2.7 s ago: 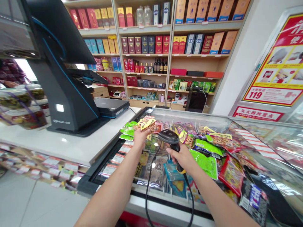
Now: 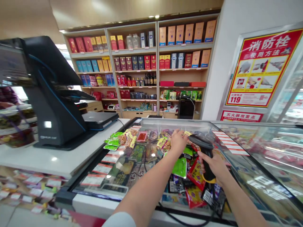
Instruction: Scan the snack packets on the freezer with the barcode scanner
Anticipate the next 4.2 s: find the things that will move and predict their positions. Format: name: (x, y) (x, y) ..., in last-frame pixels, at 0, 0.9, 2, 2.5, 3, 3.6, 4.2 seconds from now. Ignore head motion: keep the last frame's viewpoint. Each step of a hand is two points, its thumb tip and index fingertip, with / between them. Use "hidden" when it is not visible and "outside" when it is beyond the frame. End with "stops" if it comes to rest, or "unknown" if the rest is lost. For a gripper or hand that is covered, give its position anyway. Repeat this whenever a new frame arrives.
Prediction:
black and yellow barcode scanner: (205, 151) (144, 150) (147, 150) (147, 151) (147, 151) (147, 151) (156, 147)
peanut packet with yellow label: (129, 137) (125, 138) (121, 137) (123, 136) (123, 136) (124, 136) (132, 136)
left hand: (185, 135)/(184, 133) (137, 148)/(132, 142) (128, 137)/(126, 139) (129, 137)/(128, 138) unknown
right hand: (195, 150)/(199, 154) (137, 155)/(142, 154) (140, 157)/(144, 156) (140, 157)/(144, 156) (140, 157)/(144, 156) (141, 157)/(145, 156) (149, 152)/(153, 152)

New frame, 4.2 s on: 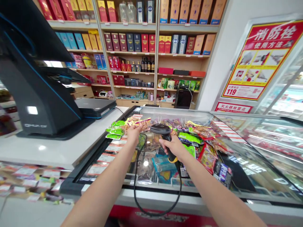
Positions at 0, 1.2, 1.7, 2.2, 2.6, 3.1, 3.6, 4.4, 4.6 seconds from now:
black and yellow barcode scanner: (165, 136) (221, 137) (206, 135) (168, 133) (158, 137) (160, 138) (161, 137) (157, 140) (157, 140)
peanut packet with yellow label: (141, 124) (183, 126) hidden hidden hidden hidden hidden hidden hidden
peanut packet with yellow label: hidden (131, 126) (131, 126) (131, 127) (130, 128) (133, 130) (136, 133) (135, 124) (136, 130)
left hand: (145, 125)/(142, 127) (180, 128)/(178, 127) (171, 125)/(171, 124) unknown
right hand: (158, 141)/(162, 141) (212, 138)/(217, 143) (197, 138)/(201, 139) (160, 137)/(164, 137) (151, 140)/(154, 140) (152, 143)/(157, 143) (153, 142)/(157, 141) (151, 146)/(154, 145) (151, 146)/(155, 145)

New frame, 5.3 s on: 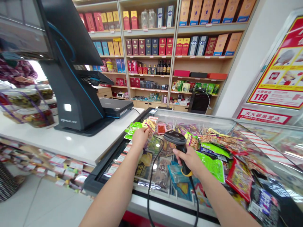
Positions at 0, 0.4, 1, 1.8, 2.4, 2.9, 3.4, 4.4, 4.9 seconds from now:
black and yellow barcode scanner: (179, 145) (179, 145) (176, 146) (189, 141) (248, 149) (251, 154) (210, 143) (193, 148) (189, 149)
peanut packet with yellow label: (149, 127) (151, 125) (150, 126) (163, 125) (215, 132) (219, 138) stops
peanut packet with yellow label: hidden hidden hidden hidden (155, 124) (155, 124) (149, 123) (153, 145) (157, 140)
left hand: (150, 130)/(151, 133) (151, 128)/(149, 129) (151, 128)/(149, 129) (163, 127)/(160, 127) (210, 132)/(207, 133) (209, 136)/(202, 130) (159, 124)/(153, 120) (143, 144)/(149, 143) (156, 148)/(151, 141)
right hand: (172, 150)/(176, 150) (171, 151)/(174, 151) (169, 153)/(173, 152) (182, 146)/(185, 146) (236, 150)/(240, 155) (237, 153)/(243, 162) (201, 146)/(205, 152) (184, 151)/(189, 155) (182, 154)/(185, 156)

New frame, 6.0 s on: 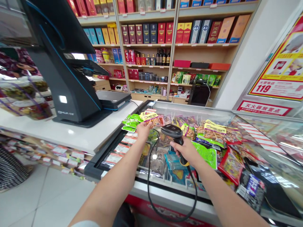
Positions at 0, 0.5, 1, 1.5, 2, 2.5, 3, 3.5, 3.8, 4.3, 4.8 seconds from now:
black and yellow barcode scanner: (176, 137) (177, 137) (177, 137) (177, 137) (196, 132) (244, 134) (252, 139) (222, 130) (211, 128) (208, 129) (207, 132)
peanut packet with yellow label: (150, 119) (151, 119) (152, 119) (152, 119) (169, 117) (214, 120) (227, 128) hidden hidden hidden hidden
peanut packet with yellow label: (147, 115) (147, 115) (147, 115) (147, 115) (147, 115) (147, 115) (147, 115) (147, 115) (144, 116) (151, 128) (140, 132)
bunch of green snack packets: (132, 122) (132, 122) (132, 122) (132, 122) (132, 122) (132, 122) (132, 122) (132, 122) (126, 122) (130, 138) (123, 151)
right hand: (170, 143)/(174, 143) (169, 141)/(175, 143) (170, 142)/(174, 143) (170, 142)/(174, 143) (187, 136)/(191, 139) (232, 134)/(236, 139) (239, 137)/(244, 145) (212, 131)/(215, 137) (201, 129)/(205, 137) (199, 130)/(202, 136) (199, 134)/(202, 137)

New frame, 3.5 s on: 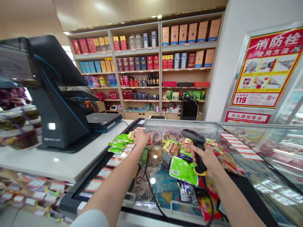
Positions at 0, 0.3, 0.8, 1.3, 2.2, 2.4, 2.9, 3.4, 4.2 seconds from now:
black and yellow barcode scanner: (197, 144) (188, 143) (186, 145) (186, 147) (175, 147) (174, 147) (175, 150) (174, 151) (166, 157)
small red snack packet: (150, 137) (150, 137) (150, 137) (152, 136) (148, 136) (150, 138) (146, 142) (144, 144) (142, 145)
peanut packet with yellow label: (133, 135) (134, 136) (139, 147) (124, 155) stops
bunch of green snack packets: (120, 143) (115, 143) (117, 160) (107, 176) stops
left hand: (150, 133)/(145, 131) (137, 135)/(130, 134) (137, 158)/(133, 153) (159, 141)/(155, 136) (149, 139)/(145, 139) (149, 139)/(145, 140) (145, 140)/(142, 139) unknown
right hand: (188, 146)/(193, 151) (179, 146)/(185, 152) (178, 147)/(182, 152) (179, 150)/(183, 152) (169, 151)/(172, 153) (167, 152)/(172, 153) (167, 156)/(171, 157) (167, 157)/(170, 156) (160, 163)/(166, 162)

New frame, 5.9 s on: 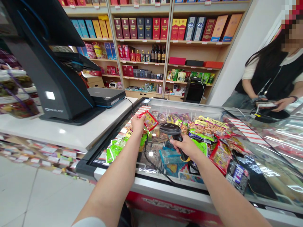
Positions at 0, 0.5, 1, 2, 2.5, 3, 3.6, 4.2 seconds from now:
black and yellow barcode scanner: (175, 136) (175, 134) (183, 130) (255, 137) (246, 138) (204, 128) (182, 132) (181, 131)
small red snack packet: (149, 121) (149, 120) (157, 120) (220, 130) hidden hidden hidden hidden
peanut packet with yellow label: (128, 131) (128, 131) (128, 131) (128, 131) (128, 131) (136, 134) (133, 127) (143, 128)
left hand: (145, 116)/(144, 116) (145, 116)/(144, 116) (155, 114)/(151, 117) (222, 127)/(218, 125) (212, 124)/(209, 120) (142, 123)/(133, 123) (134, 131)/(131, 130) (148, 124)/(146, 121)
right hand: (169, 141)/(174, 140) (170, 141)/(174, 141) (177, 135)/(181, 135) (244, 135)/(244, 138) (234, 137)/(233, 139) (197, 132)/(200, 136) (175, 135)/(180, 139) (173, 134)/(178, 138)

